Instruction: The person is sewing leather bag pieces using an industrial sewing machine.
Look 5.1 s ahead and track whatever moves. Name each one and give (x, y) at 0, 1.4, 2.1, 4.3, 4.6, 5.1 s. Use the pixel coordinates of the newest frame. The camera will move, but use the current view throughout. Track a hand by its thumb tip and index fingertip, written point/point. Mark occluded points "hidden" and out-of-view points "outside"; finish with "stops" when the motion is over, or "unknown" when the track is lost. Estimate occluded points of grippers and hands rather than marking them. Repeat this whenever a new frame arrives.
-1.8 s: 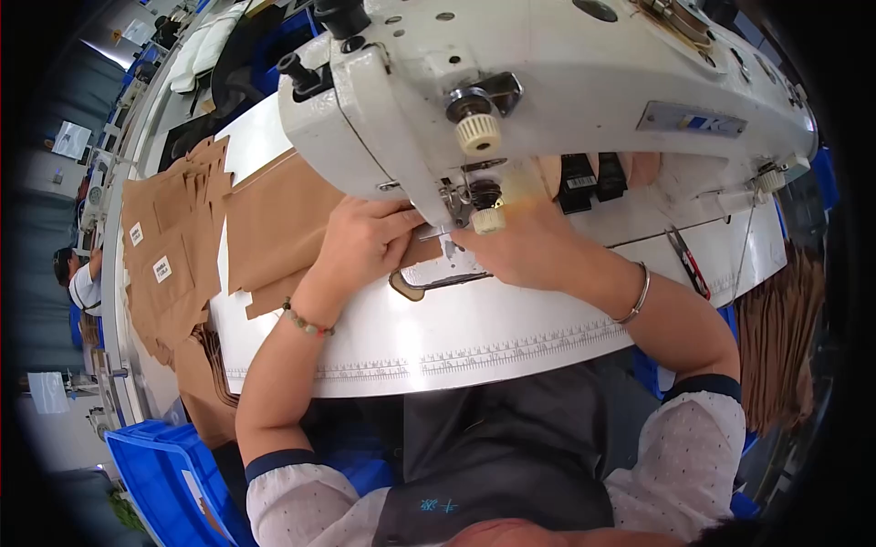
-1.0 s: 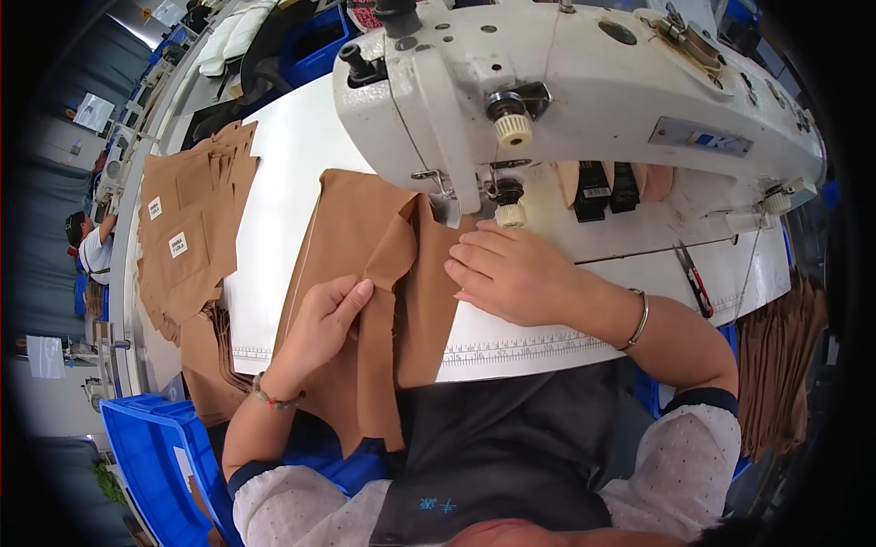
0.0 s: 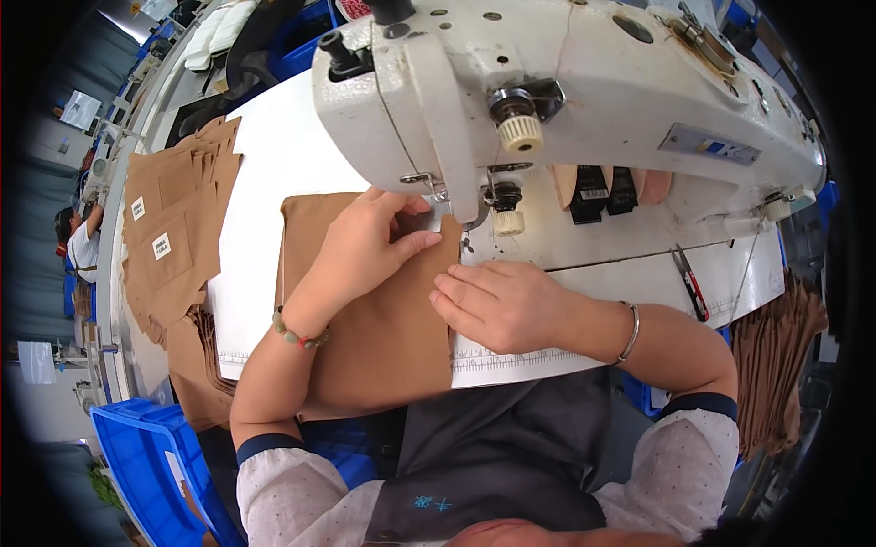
brown fabric bag lining: (376, 308) (374, 302) (372, 302) (390, 320) (371, 319) hidden
left hand: (425, 233)/(414, 212) (438, 236)/(417, 235) (423, 264)/(449, 232) (446, 441)/(458, 424) (409, 397)/(422, 393) (537, 492)/(566, 488)
right hand: (463, 313)/(450, 295) (464, 312)/(449, 296) (468, 314)/(462, 300) (466, 444)/(464, 449) (417, 422)/(419, 430) (457, 424)/(456, 415)

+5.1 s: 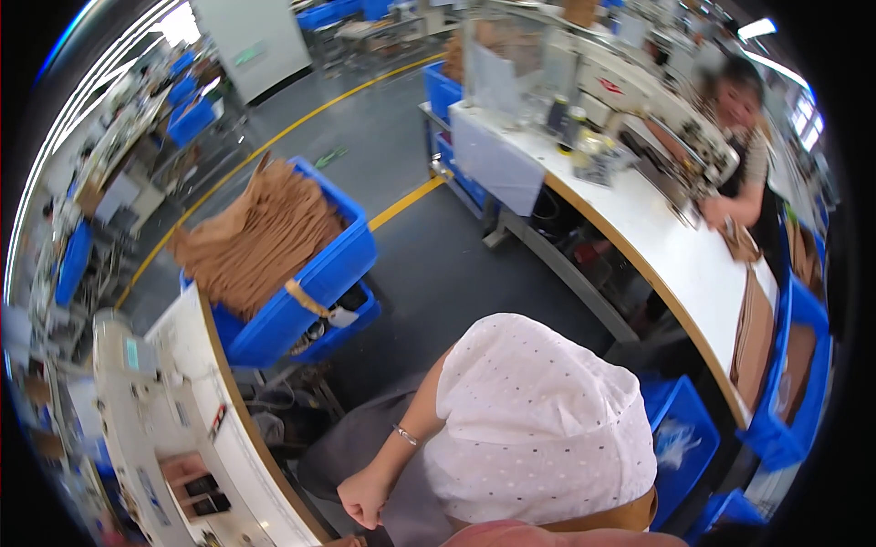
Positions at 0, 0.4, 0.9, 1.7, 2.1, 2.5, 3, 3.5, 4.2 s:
left hand: (411, 434)/(394, 414) (475, 395)/(473, 351) (417, 405)/(404, 381) (358, 534)/(352, 528) (369, 540)/(359, 537) (374, 543)/(359, 541) outside outside outside
right hand: (376, 527)/(376, 525) (352, 530)/(349, 522) (358, 513)/(355, 507) (428, 540)/(431, 537) (365, 501)/(359, 499) (358, 520)/(349, 531) (374, 523)/(367, 517) (385, 515)/(374, 519) (370, 520)/(360, 515)

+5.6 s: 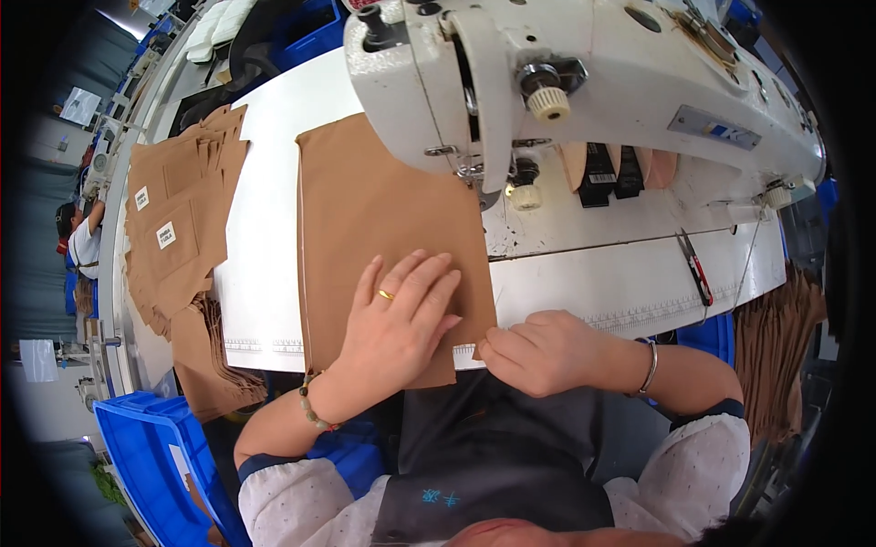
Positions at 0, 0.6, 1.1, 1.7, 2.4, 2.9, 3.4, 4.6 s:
brown fabric bag lining: (391, 239) (390, 220) (368, 183) (363, 189) (335, 184) (318, 183) (352, 281) (372, 271)
left hand: (442, 316)/(444, 270) (452, 296)/(469, 259) (447, 241)/(458, 205) (437, 265)/(466, 241) (414, 213)/(439, 203) (391, 209)/(390, 186) (434, 231)/(423, 221) (456, 190)/(456, 165)
right hand: (504, 356)/(508, 350) (490, 323)/(490, 316) (483, 268)/(486, 260) (497, 254)/(501, 246) (498, 234)/(499, 230) (480, 260)/(469, 243) (468, 319)/(452, 286) (488, 275)/(487, 267)

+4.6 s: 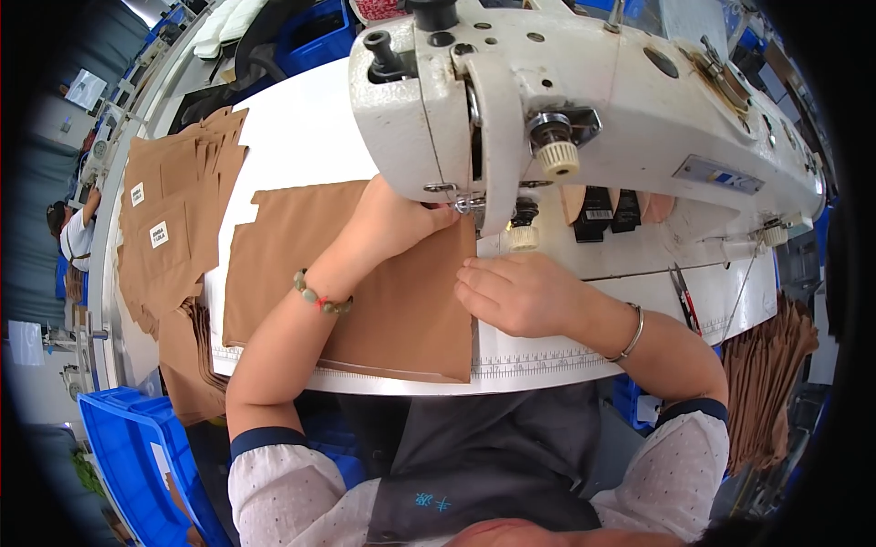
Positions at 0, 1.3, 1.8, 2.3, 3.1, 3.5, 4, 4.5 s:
brown fabric bag lining: (363, 290) (359, 276) (348, 262) (344, 230) (336, 203) stops
left hand: (452, 212)/(453, 187) (442, 383)/(442, 362) (454, 323)/(460, 271) (453, 263)/(453, 219) (456, 261)/(456, 247) (445, 268)/(452, 263) (443, 273)/(453, 262) (442, 280)/(456, 266)
right hand: (479, 299)/(478, 292) (484, 378)/(478, 367) (489, 368)/(497, 362) (486, 305)/(495, 303) (482, 262)/(483, 260) (485, 269)/(494, 271) (488, 275)/(492, 271) (487, 282)/(493, 279)

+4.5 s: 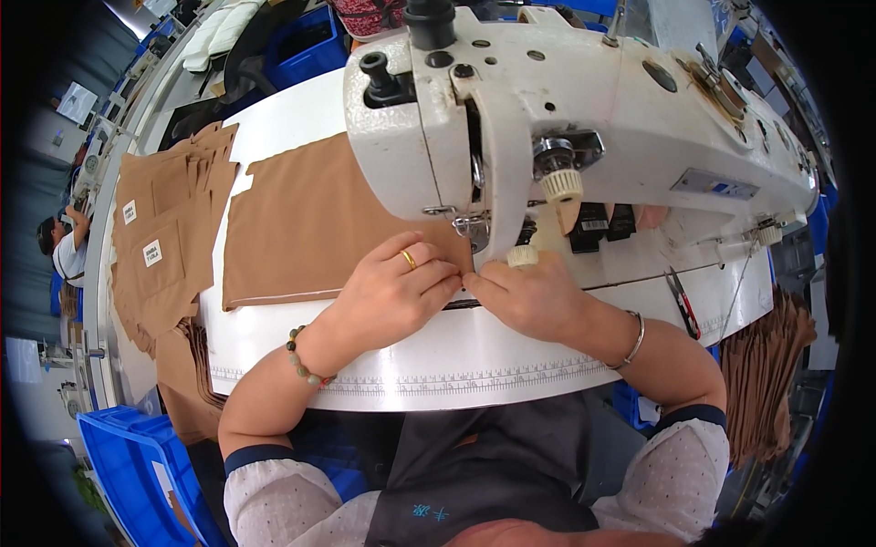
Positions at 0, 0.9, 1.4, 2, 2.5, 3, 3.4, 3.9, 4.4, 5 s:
brown fabric bag lining: (328, 222) (332, 214) (328, 215) (305, 211) (291, 265) (346, 357) (395, 406) (413, 376) (423, 410) (403, 473)
left hand: (438, 295)/(452, 280) (434, 272)/(452, 252) (432, 275)/(453, 252) (409, 247)/(412, 229) (347, 317)/(328, 312) (387, 391)/(387, 391) (347, 362)/(358, 370) (335, 348)/(302, 347) (391, 353)/(382, 354) (316, 402)/(322, 406)
right hand: (483, 295)/(489, 292) (489, 267)/(485, 257) (488, 269)/(482, 259) (490, 263)/(491, 262) (469, 318)/(472, 307) (356, 450)/(346, 354) (402, 390)/(414, 385) (528, 389)/(516, 378) (475, 391)/(488, 352) (390, 465)/(369, 452)

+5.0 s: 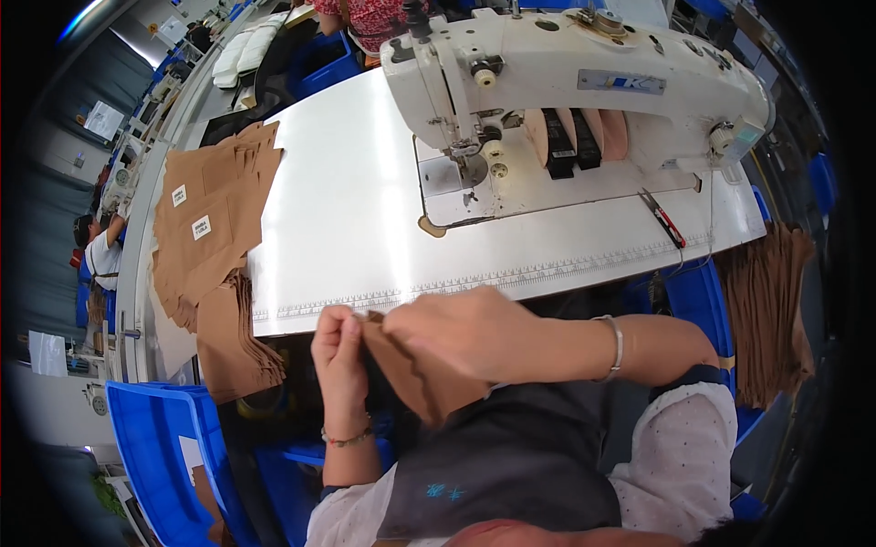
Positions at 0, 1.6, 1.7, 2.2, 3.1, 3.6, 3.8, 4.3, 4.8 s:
brown fabric bag lining: (427, 372) (401, 234) (401, 233) (401, 232) (370, 185) (375, 197) (373, 201) (365, 192) (357, 176)
left hand: (351, 317)/(356, 321) (454, 174)/(450, 157) (448, 172)/(452, 155) (449, 169)/(454, 154) (440, 212)/(446, 187) (445, 216)/(455, 186) (444, 235)/(459, 202) (448, 212)/(455, 179) (443, 180)/(443, 175)
right hand: (414, 346)/(396, 326) (483, 250)/(488, 242) (482, 247)/(488, 241) (482, 244)/(471, 226) (479, 226)/(471, 214) (483, 245)/(478, 230) (485, 245)/(477, 231) (487, 227)/(477, 210) (483, 218)/(487, 216)

